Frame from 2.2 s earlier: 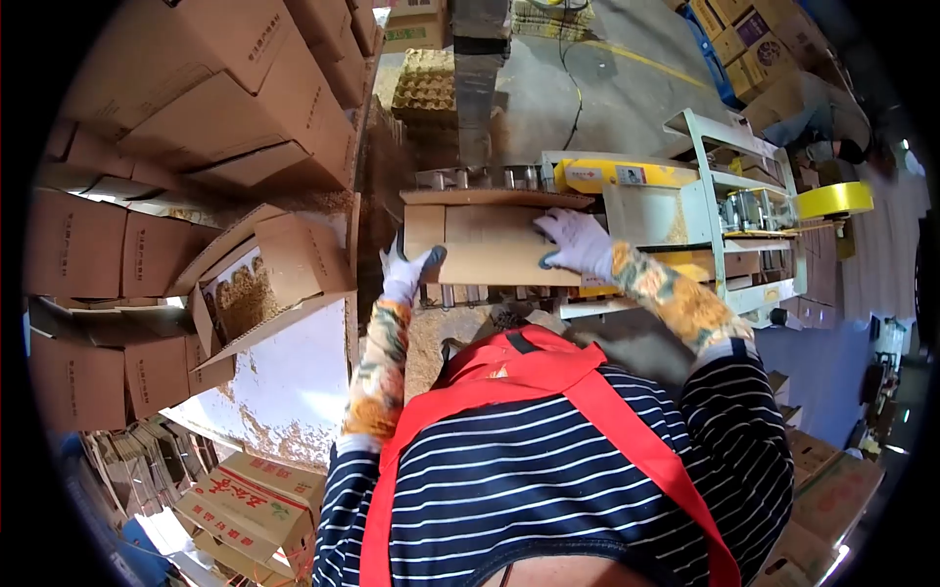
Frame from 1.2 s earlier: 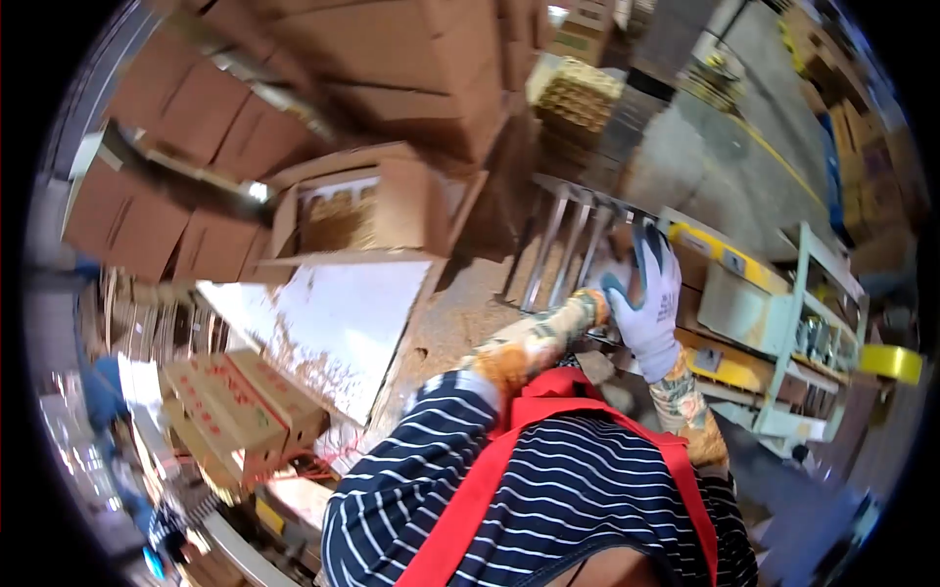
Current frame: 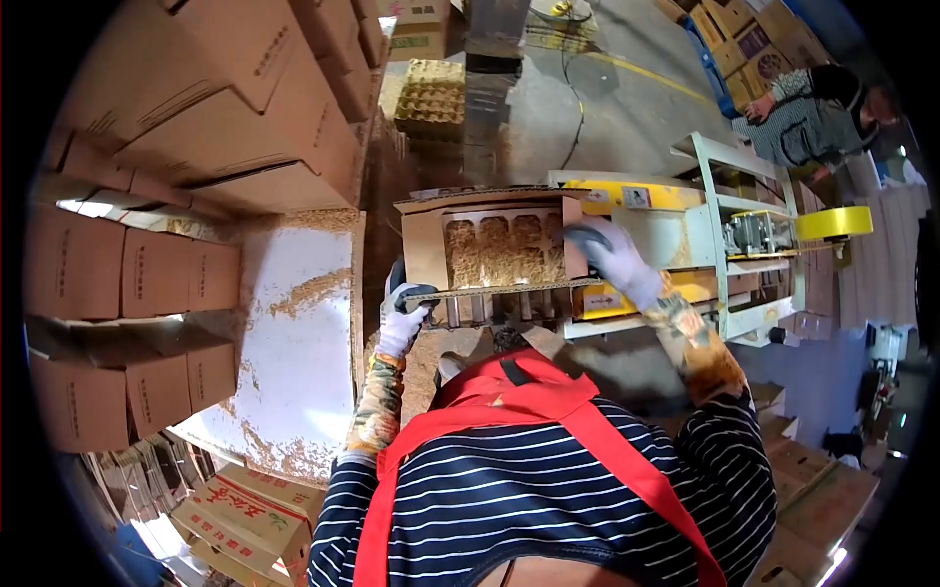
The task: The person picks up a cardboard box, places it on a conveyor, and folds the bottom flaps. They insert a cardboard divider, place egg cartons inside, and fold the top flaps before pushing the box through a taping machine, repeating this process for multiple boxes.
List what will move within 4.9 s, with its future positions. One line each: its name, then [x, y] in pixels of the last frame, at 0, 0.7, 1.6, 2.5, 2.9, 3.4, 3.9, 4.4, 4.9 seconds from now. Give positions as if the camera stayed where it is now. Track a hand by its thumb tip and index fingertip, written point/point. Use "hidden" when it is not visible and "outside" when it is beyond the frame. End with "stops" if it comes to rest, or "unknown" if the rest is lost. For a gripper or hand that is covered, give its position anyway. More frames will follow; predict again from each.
brown cardboard box: [492, 247] [494, 239] [497, 235] [564, 239] hidden hidden hidden hidden hidden
brown cardboard box: [73, 264] [73, 264] [73, 264] [73, 264] [73, 264] [67, 244] [77, 236] [96, 237] hidden
brown cardboard box: [156, 273] [156, 273] [156, 273] [156, 273] [156, 273] [149, 284] [167, 279] [209, 286] [236, 261]
brown cardboard box: [214, 276] [214, 276] [214, 276] [214, 276] [214, 276] [214, 276] [221, 281] [274, 286] [252, 314]
left hand: [429, 306]/[428, 292] [448, 299]/[440, 283] [442, 250]/[390, 231] [536, 235]/[534, 220] [354, 290]/[344, 276] [154, 328]/[149, 320] [160, 310]/[165, 294] [210, 315]/[206, 313] [167, 308]/[117, 329]
right hand: [573, 245]/[559, 235] [518, 263]/[497, 251] [565, 259]/[558, 220] [549, 246]/[551, 214] [206, 266]/[190, 221] [148, 234]/[150, 214] [164, 226]/[170, 213] [237, 210]/[238, 193] unknown

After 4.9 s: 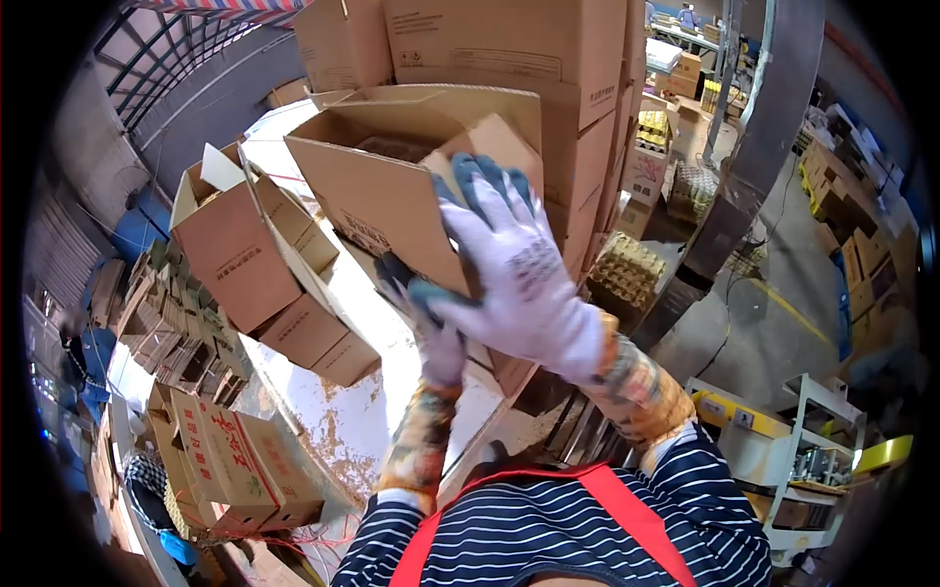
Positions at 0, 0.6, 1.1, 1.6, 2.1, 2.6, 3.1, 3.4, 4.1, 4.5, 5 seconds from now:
brown cardboard box: [419, 191] [524, 239] [722, 381] [674, 375] [667, 376] [681, 371] [704, 416] [680, 409] hidden hidden hidden
brown cardboard box: [477, 323] [477, 323] [477, 323] [477, 323] [477, 323] [477, 323] [477, 323] [461, 278] [656, 374] [636, 411] [662, 428]
left hand: [454, 307]/[389, 279] [424, 324]/[371, 284] [598, 378]/[589, 320] [558, 428]/[567, 384] [569, 414]/[589, 388] [577, 400]/[559, 379] [649, 415]/[637, 407] [476, 386]/[503, 367] [588, 380]/[588, 339] [592, 412]/[564, 378] [628, 432]/[635, 410]
right hand: [441, 279]/[467, 178] [677, 303]/[736, 279] [720, 435]/[725, 420] [645, 440]/[651, 416] [671, 461]/[684, 424] [634, 401]/[657, 370] [636, 410]/[654, 377] [467, 347]/[474, 311] [703, 435]/[712, 421] [672, 420]/[693, 395] [653, 444]/[667, 422]

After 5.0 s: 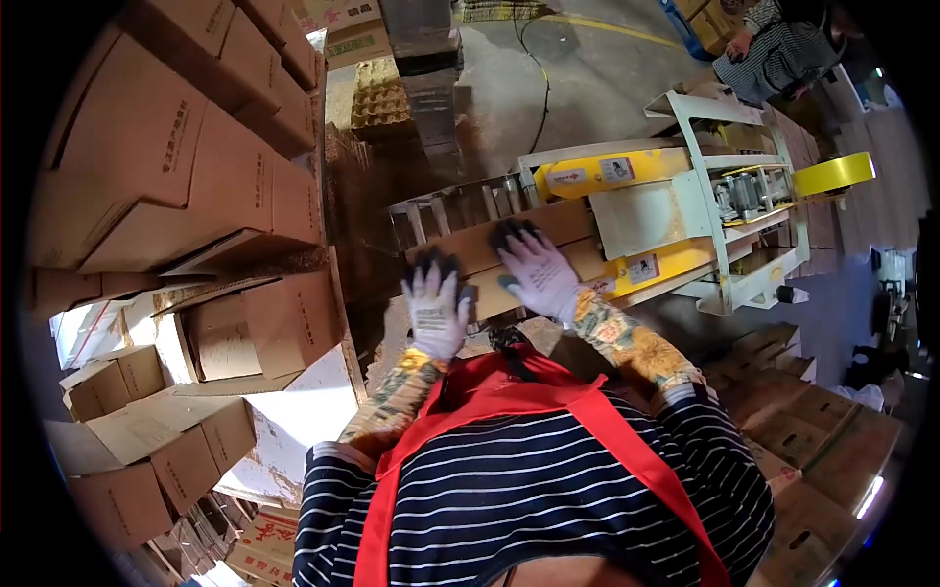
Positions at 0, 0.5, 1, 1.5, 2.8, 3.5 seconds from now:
brown cardboard box: [507, 261] [539, 258] hidden hidden hidden hidden
brown cardboard box: [257, 330] [257, 330] [376, 281] [468, 250] hidden hidden
brown cardboard box: [117, 492] [117, 492] [117, 492] [117, 492] [117, 492] [102, 479]
left hand: [470, 295]/[457, 266] [417, 332]/[412, 314] [309, 341]/[273, 307] [413, 276]/[370, 252] [327, 378]/[329, 365] [182, 473]/[174, 507]
right hand: [511, 286]/[510, 248] [289, 409]/[253, 365] [461, 316]/[450, 300] [507, 252]/[524, 174] [238, 438]/[202, 413] unknown

